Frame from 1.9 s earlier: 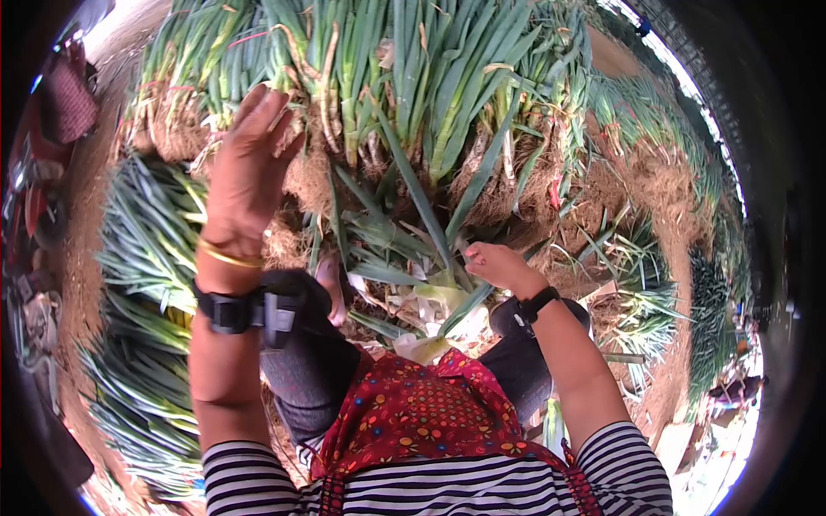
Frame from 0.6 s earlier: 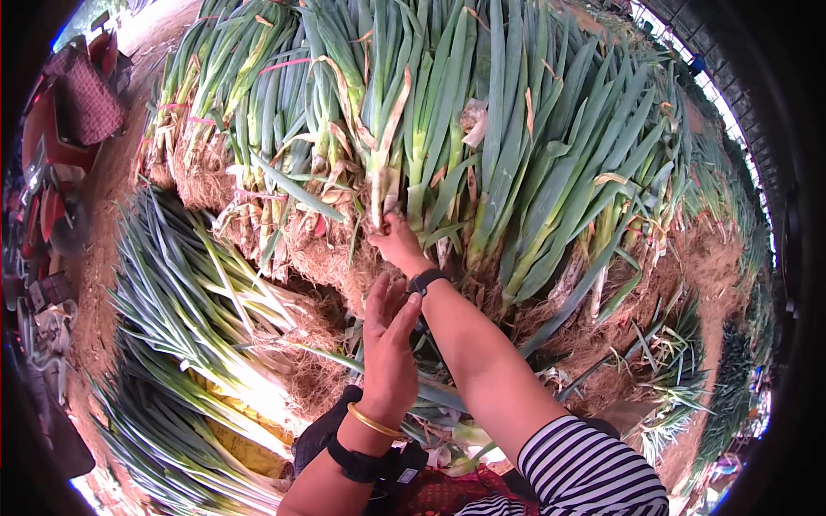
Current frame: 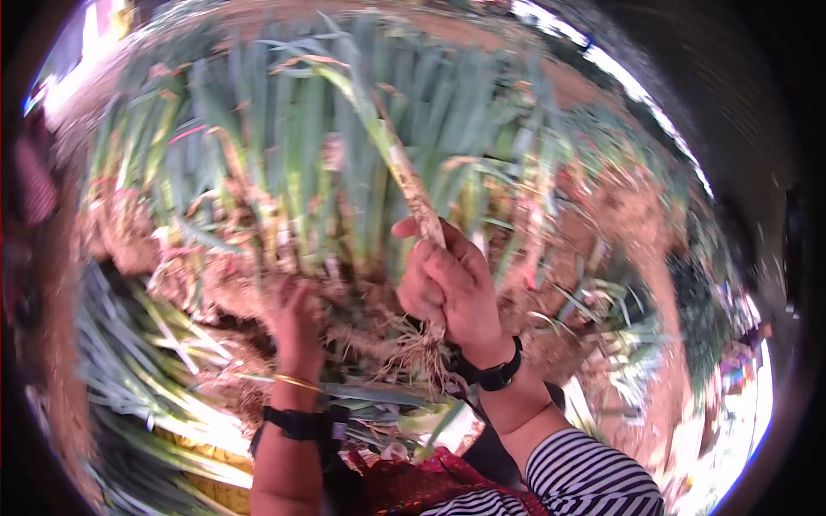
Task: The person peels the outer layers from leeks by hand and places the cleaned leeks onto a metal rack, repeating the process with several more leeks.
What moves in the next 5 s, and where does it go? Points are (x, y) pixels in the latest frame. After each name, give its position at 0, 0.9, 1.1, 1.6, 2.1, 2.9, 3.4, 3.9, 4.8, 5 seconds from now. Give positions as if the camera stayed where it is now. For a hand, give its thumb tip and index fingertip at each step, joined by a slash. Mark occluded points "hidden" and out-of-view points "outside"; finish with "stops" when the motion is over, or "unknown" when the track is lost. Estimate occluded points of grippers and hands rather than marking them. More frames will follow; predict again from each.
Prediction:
thick leek with bushy roots: (294, 199) (294, 199) (294, 199) (294, 199) (289, 200) (294, 196) (290, 176) (300, 148) (444, 182) (521, 149)
slender leek with pale stalk: hidden hidden hidden hidden hidden hidden hidden (226, 229) (297, 235) (302, 235)
left hand: (306, 289)/(291, 274) (323, 295)/(316, 279) (321, 297)/(304, 283) (285, 285)/(277, 281) (264, 290)/(261, 285) (270, 288)/(269, 282) unknown
right hand: (428, 243)/(400, 227) (662, 310)/(664, 301) (564, 260)/(558, 250) (278, 256)/(283, 248) (269, 243)/(289, 222) (281, 238)/(293, 232) (282, 233)/(284, 230) (318, 197)/(309, 200) (466, 342)/(449, 278) (519, 311)/(508, 253)

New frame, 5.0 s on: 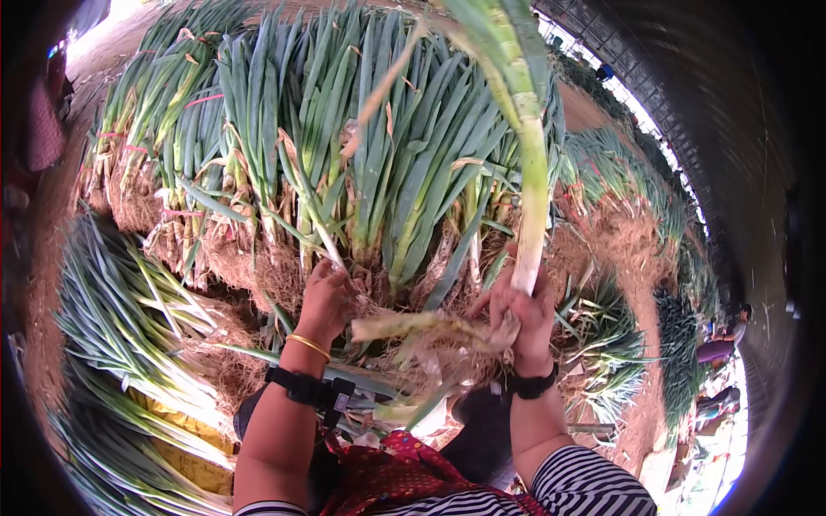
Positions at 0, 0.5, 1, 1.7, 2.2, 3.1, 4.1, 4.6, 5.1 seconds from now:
thick leek with bushy roots: (532, 148) (475, 141) (458, 175) (458, 175) (458, 175) (458, 175) hidden hidden hidden
slender leek with pale stalk: (311, 206) (354, 193) (437, 231) (686, 349) hidden hidden hidden hidden hidden
bunch of unpeeled leeks: (258, 168) (258, 168) (258, 168) (258, 168) (258, 168) (264, 180) (391, 193) (482, 157) (487, 160)
long leek with thick white stalk: hidden hidden hidden hidden (349, 202) (349, 202) (349, 202) (349, 202) (302, 225)
left hand: (343, 268)/(344, 261) (389, 290)/(387, 245) (450, 363)/(456, 319) (442, 357)/(440, 318) (372, 286)/(367, 263) (249, 194)/(222, 175) (385, 238)/(390, 219) (419, 198)/(405, 162) (315, 232)/(308, 227)
right hand: (515, 295)/(508, 242) (459, 210)/(465, 204) (433, 247)/(420, 233) (692, 363)/(699, 368) (501, 258)/(495, 247) (268, 233)/(284, 224) (441, 223)/(395, 225) (484, 183)/(512, 167) (471, 194)/(492, 170)

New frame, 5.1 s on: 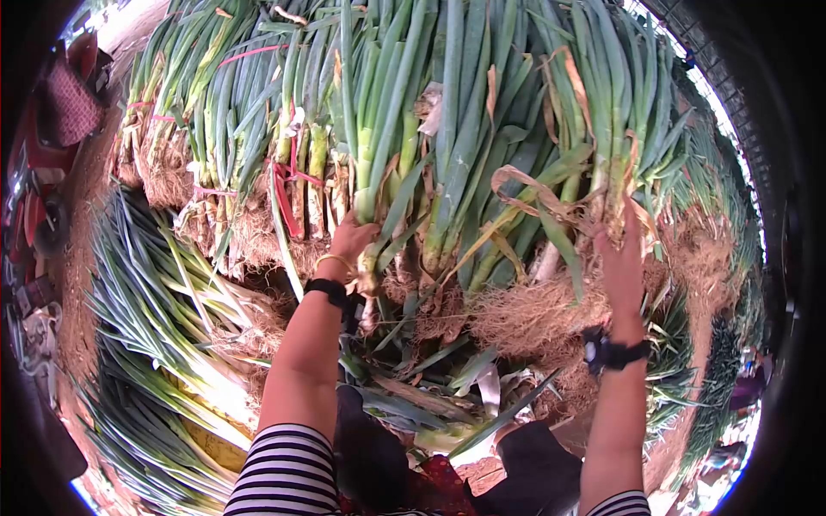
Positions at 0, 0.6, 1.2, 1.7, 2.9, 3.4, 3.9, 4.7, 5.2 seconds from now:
long leek with thick white stalk: (366, 193) (390, 174) (283, 225) (318, 275) (255, 279) (193, 233) (265, 319) (275, 411) (263, 446)
left hand: (376, 226)/(368, 217) (428, 350)/(419, 283) outside/(171, 496) outside outside outside unknown
right hand: (597, 226)/(627, 195) (433, 421)/(469, 380) outside outside outside (531, 502)/(556, 480) outside outside outside

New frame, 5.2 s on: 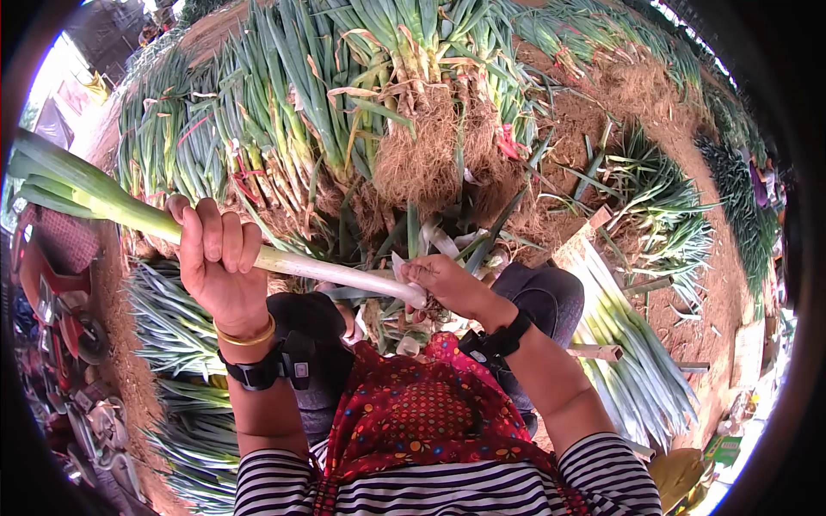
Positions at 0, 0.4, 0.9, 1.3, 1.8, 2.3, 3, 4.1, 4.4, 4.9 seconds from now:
long leek with thick white stalk: (226, 245) (218, 249) (402, 147) (642, 288) (612, 341) (595, 335) stops
bunch of three peeled leeks: hidden hidden hidden hidden hidden hidden (213, 342) (224, 352) (211, 347) (171, 322)
left hand: (183, 215)/(186, 215) (168, 215)/(172, 202) (450, 178)/(435, 161) (631, 301)/(650, 268) (548, 294)/(557, 273) (542, 296)/(552, 268) (245, 336)/(239, 339) (255, 350)/(246, 359) (239, 345)/(224, 363) (189, 310)/(195, 306)
right hand: (405, 266)/(400, 282) (392, 315)/(391, 311) (515, 271)/(524, 271) (687, 318)/(685, 287) (619, 360)/(619, 350) (601, 357)/(601, 348) (663, 338)/(662, 335) (641, 297)/(640, 295) (638, 282)/(638, 278) (400, 189)/(407, 179)

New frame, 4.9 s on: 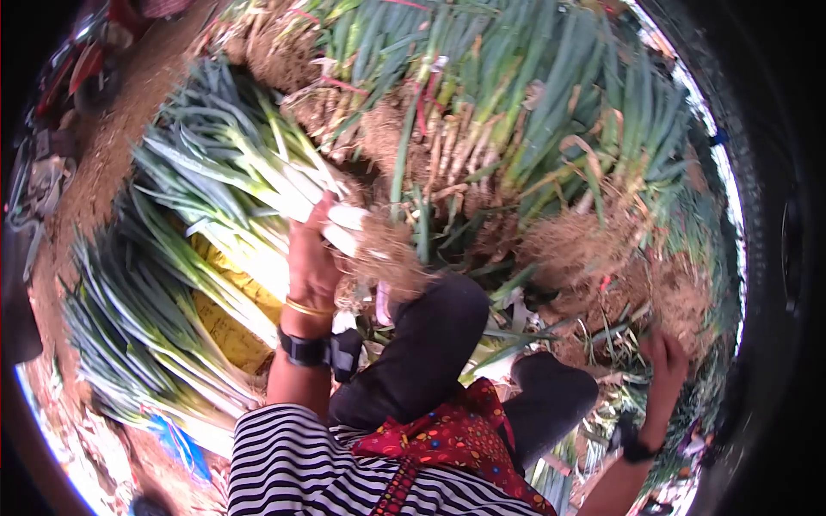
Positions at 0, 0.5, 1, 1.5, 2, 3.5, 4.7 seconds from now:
bunch of three peeled leeks: (277, 187) (348, 269) (477, 356) (727, 447) (721, 410) (590, 455) (593, 455)
left hand: (318, 195)/(326, 196) (391, 252)/(441, 253) (530, 305)/(555, 263) (710, 355)/(729, 311) (708, 406)/(728, 390) (553, 438)/(569, 419) (561, 424)/(567, 417)
right hand: (657, 338)/(655, 329) (476, 319)/(482, 280) (585, 398)/(599, 341) (662, 457)/(694, 440) unknown

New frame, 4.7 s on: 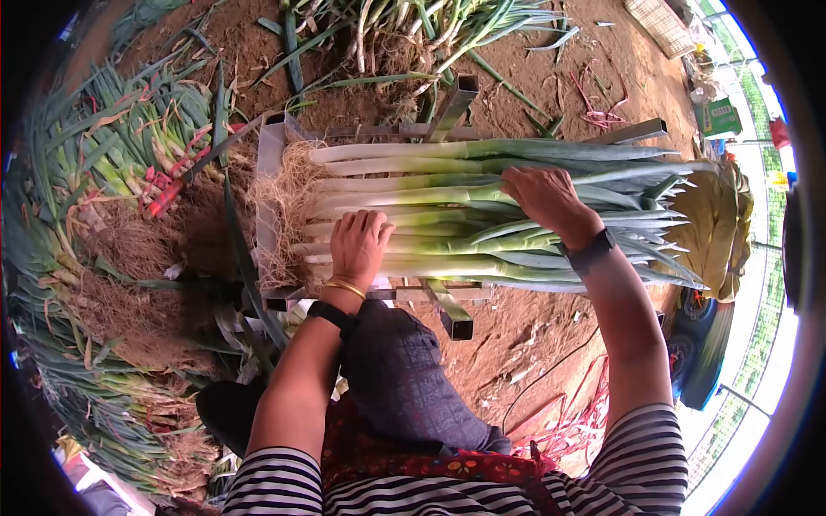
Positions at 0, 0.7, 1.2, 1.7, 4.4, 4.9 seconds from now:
bunch of three peeled leeks: (458, 222) (475, 219) stops
left hand: (395, 231)/(379, 223) (402, 252)/(385, 240) (399, 258)/(379, 237) (383, 259)/(370, 229) unknown
right hand: (504, 185)/(510, 179) (480, 262)/(477, 211) (479, 255)/(480, 217) (477, 253)/(479, 222) unknown

